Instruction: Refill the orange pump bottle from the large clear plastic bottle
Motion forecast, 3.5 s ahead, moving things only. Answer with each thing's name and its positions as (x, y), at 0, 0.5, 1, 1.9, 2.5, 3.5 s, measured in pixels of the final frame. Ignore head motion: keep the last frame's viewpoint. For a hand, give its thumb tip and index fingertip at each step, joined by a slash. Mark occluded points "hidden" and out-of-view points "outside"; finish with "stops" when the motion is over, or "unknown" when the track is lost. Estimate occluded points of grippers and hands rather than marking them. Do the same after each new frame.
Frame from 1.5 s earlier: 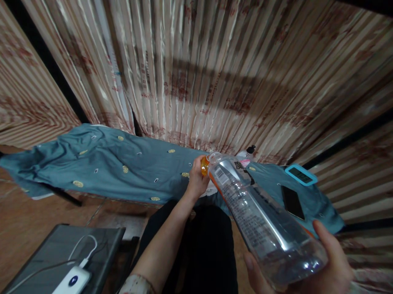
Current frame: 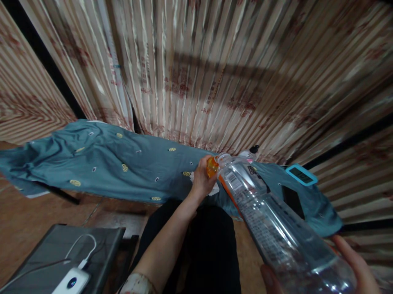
right hand: (280, 249)/(322, 234) (271, 256)/(315, 239) (286, 254)/(316, 236) (257, 258)/(325, 233) (258, 259)/(327, 233) unknown

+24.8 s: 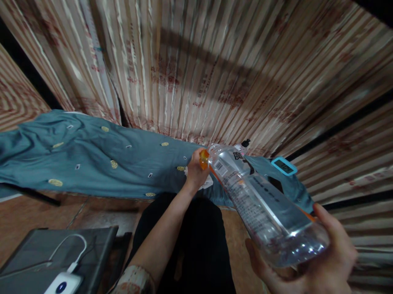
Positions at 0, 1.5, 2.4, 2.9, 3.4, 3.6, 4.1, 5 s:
right hand: (247, 234)/(326, 209) (247, 235)/(322, 209) (249, 236)/(323, 210) (246, 238)/(322, 209) (246, 238)/(324, 211) (247, 237)/(323, 212) (246, 233)/(320, 208) (245, 237)/(312, 207)

